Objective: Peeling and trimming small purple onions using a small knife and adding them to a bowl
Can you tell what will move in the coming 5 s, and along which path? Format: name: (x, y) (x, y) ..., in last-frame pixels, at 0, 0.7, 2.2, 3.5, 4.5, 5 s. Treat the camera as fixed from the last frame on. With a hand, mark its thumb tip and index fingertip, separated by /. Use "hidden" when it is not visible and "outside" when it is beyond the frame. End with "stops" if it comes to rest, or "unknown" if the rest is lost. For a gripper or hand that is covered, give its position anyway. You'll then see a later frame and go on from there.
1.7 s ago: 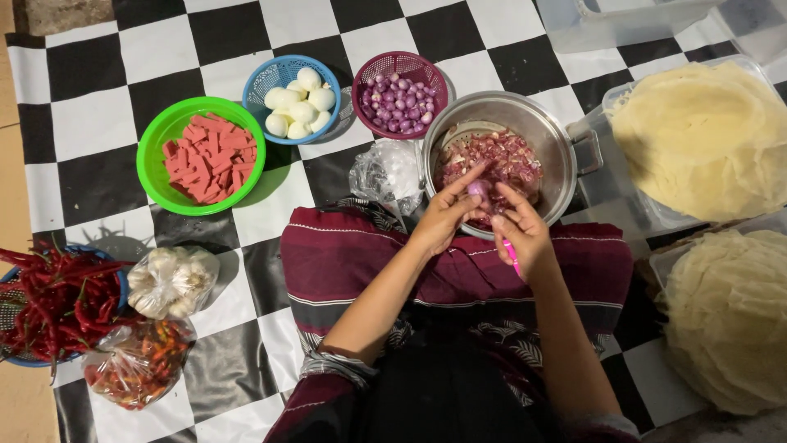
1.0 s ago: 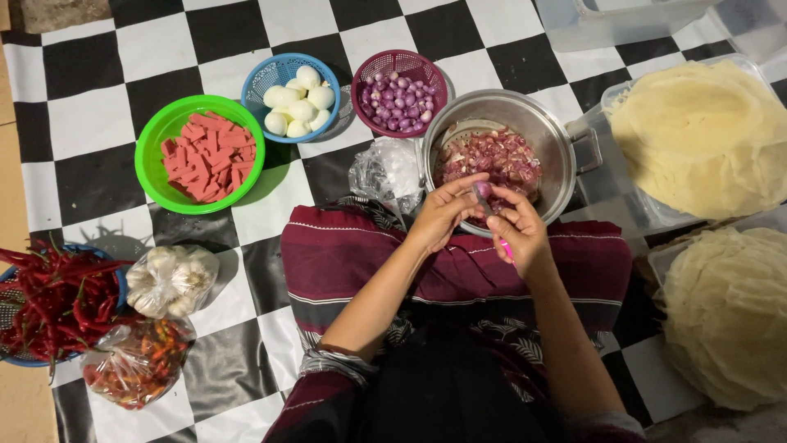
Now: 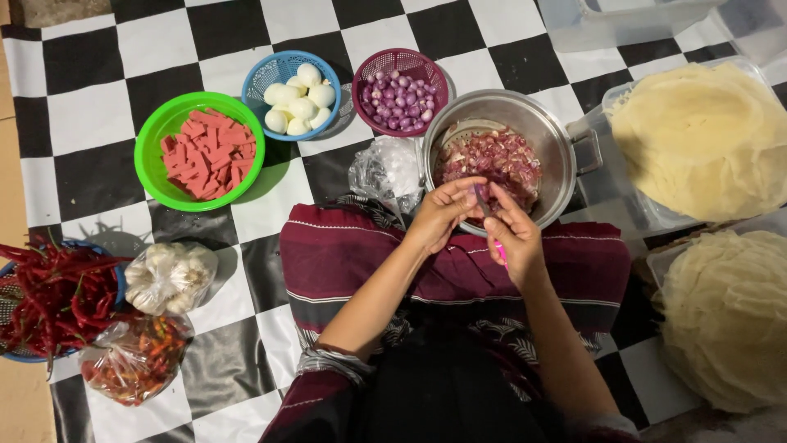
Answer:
small knife with pink handle: (492, 229) (492, 231) (494, 230) (502, 243) (497, 241) (535, 219)
left hand: (476, 197)/(482, 180) (473, 194)/(479, 180) (477, 199)/(471, 173) (470, 190)/(478, 171) (464, 185)/(475, 182) (454, 168)/(455, 166)
right hand: (490, 221)/(494, 188) (490, 222)/(492, 192) (497, 212)/(489, 189) (496, 218)/(491, 192) (488, 219)/(485, 192) (538, 198)/(533, 174)

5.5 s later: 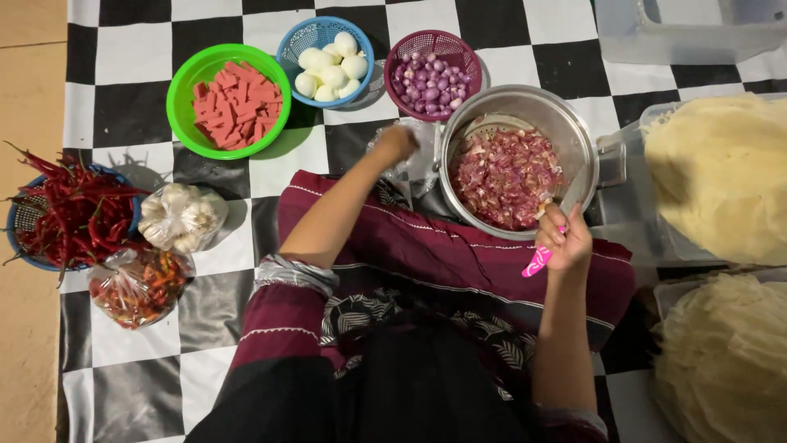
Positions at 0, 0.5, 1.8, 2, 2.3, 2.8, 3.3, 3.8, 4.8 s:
small knife with pink handle: (557, 225) (544, 224) (559, 205) (577, 200) (564, 177) (544, 144) (562, 216) (541, 205) (496, 209)
small purple onion: hidden hidden hidden hidden hidden hidden hidden (473, 174) (492, 175)
clear crumpled plastic bag: (407, 158) (403, 157) (554, 125) (527, 128) (507, 136) (487, 145) stops
metal pot with onion skins: (518, 161) (518, 161) (518, 161) (518, 161) (518, 161) (514, 165) (501, 168) stops
left hand: (417, 149)/(419, 150) (406, 187)/(404, 186) (521, 152)/(519, 122) (487, 133)/(491, 136) (482, 140)/(477, 128) (467, 220)/(466, 216) (447, 204)/(448, 206) (473, 179)/(490, 159) (488, 175)/(496, 163)
right hand: (581, 202)/(564, 222) (553, 197)/(546, 189) (552, 152)/(554, 175) (568, 160)/(582, 139) (511, 155)/(516, 139) (539, 152)/(537, 138) (518, 218)/(523, 215) (527, 211)/(526, 191) (495, 208)/(504, 175)

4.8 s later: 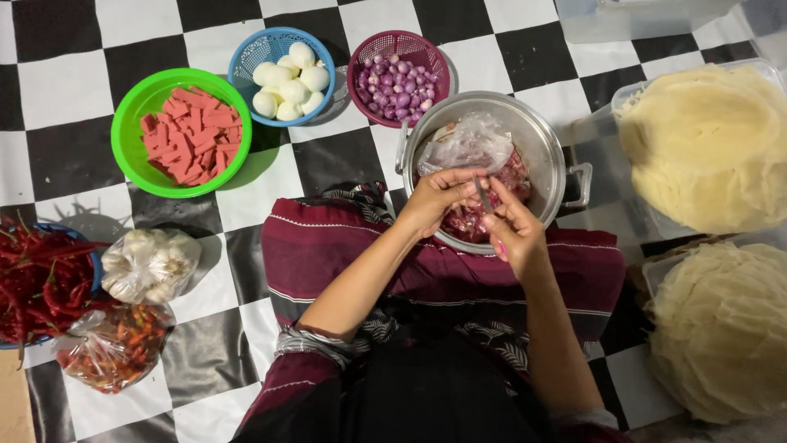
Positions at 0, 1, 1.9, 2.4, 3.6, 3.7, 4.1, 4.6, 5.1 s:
small knife with pink handle: (491, 219) (506, 239) (496, 240) (500, 238) (513, 238) (513, 238) (520, 246) (498, 242) (504, 241)
small purple onion: (482, 183) (483, 200) (477, 189) (478, 190) (476, 196) (474, 191) (467, 184) (475, 189) (473, 183)
left hand: (478, 185)/(484, 171) (476, 202)/(486, 176) (475, 195)/(478, 173) (476, 197)/(481, 175) (476, 200)/(485, 180) (471, 192)/(481, 171) (459, 183)/(466, 171) (476, 201)/(473, 172) (470, 189)/(469, 168)
right hand: (489, 218)/(494, 183) (503, 216)/(497, 204) (493, 222)/(495, 187) (496, 215)/(493, 190) (513, 214)/(511, 191) (513, 214)/(510, 191) (521, 222)/(517, 194) (495, 217)/(494, 187) (506, 215)/(504, 188)

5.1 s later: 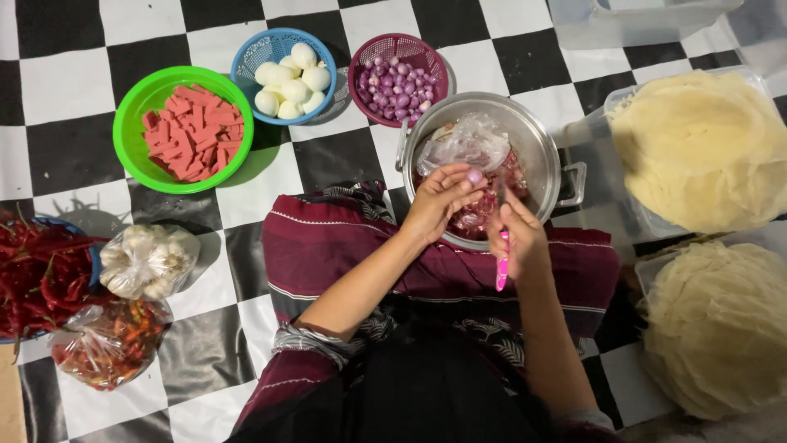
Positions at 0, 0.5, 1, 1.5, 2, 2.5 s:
small knife with pink handle: (503, 234) (513, 231) (507, 244) (498, 234) (506, 215) (509, 215)
small purple onion: (473, 177) (470, 178) (473, 186) (479, 199) (425, 80) hidden
left hand: (470, 183)/(469, 162) (466, 180)/(468, 166) (481, 195)/(479, 175) (485, 209)/(483, 190) (430, 91)/(432, 71) (397, 109)/(384, 109)
right hand: (506, 208)/(503, 183) (517, 210)/(520, 186) (502, 221)/(509, 186) (494, 215)/(494, 201) (514, 190)/(510, 189) (512, 189)/(513, 197)

